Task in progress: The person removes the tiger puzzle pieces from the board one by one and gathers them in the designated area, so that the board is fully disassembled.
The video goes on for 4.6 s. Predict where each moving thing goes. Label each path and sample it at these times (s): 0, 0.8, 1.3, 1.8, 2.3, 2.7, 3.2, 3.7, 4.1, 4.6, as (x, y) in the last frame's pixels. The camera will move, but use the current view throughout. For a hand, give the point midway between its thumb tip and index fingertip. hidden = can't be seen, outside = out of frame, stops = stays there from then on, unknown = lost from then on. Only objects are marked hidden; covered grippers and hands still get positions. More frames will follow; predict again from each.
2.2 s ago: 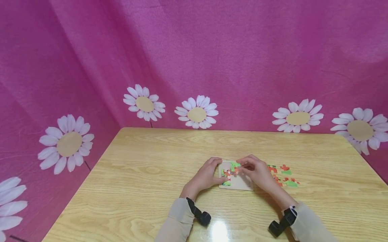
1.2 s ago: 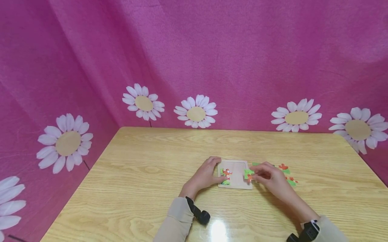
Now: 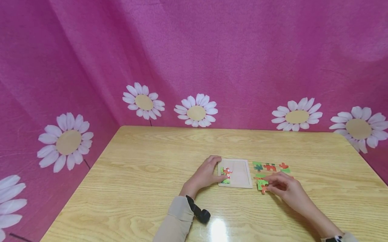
right hand: (265, 182) (264, 184) (264, 185) (264, 184) (263, 183) (255, 180) (241, 172) (231, 169) stops

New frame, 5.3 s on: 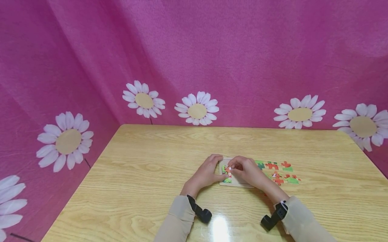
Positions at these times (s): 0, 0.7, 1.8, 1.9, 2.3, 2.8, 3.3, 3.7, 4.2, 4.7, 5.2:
orange, white and green puzzle piece: (227, 170) (227, 170) (238, 171) (240, 172) (246, 174) (253, 177) (260, 179) (266, 183) (274, 186) (279, 189) (281, 190)
right hand: (230, 167) (231, 165) (242, 167) (243, 167) (249, 170) (256, 173) (263, 175) (269, 179) (276, 181) (281, 184) (284, 185)

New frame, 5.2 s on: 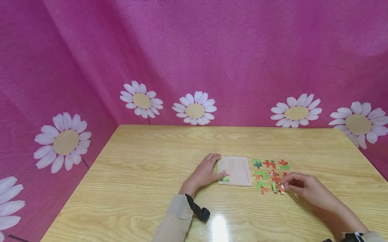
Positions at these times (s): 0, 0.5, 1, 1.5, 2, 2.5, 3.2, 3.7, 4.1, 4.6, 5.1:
right hand: (281, 183) (281, 183) (281, 184) (275, 181) (252, 179) (241, 177) (230, 174) (226, 174) stops

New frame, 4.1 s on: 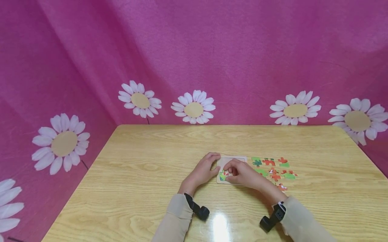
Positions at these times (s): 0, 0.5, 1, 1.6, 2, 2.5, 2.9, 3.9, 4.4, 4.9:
green corner puzzle piece: (224, 176) (225, 176) (224, 176) (226, 176) (231, 176) (243, 176) (256, 178) (276, 182) (284, 184) (290, 184)
right hand: (225, 173) (226, 172) (227, 171) (227, 170) (233, 169) (244, 170) (257, 171) (277, 174) (284, 177) (288, 178)

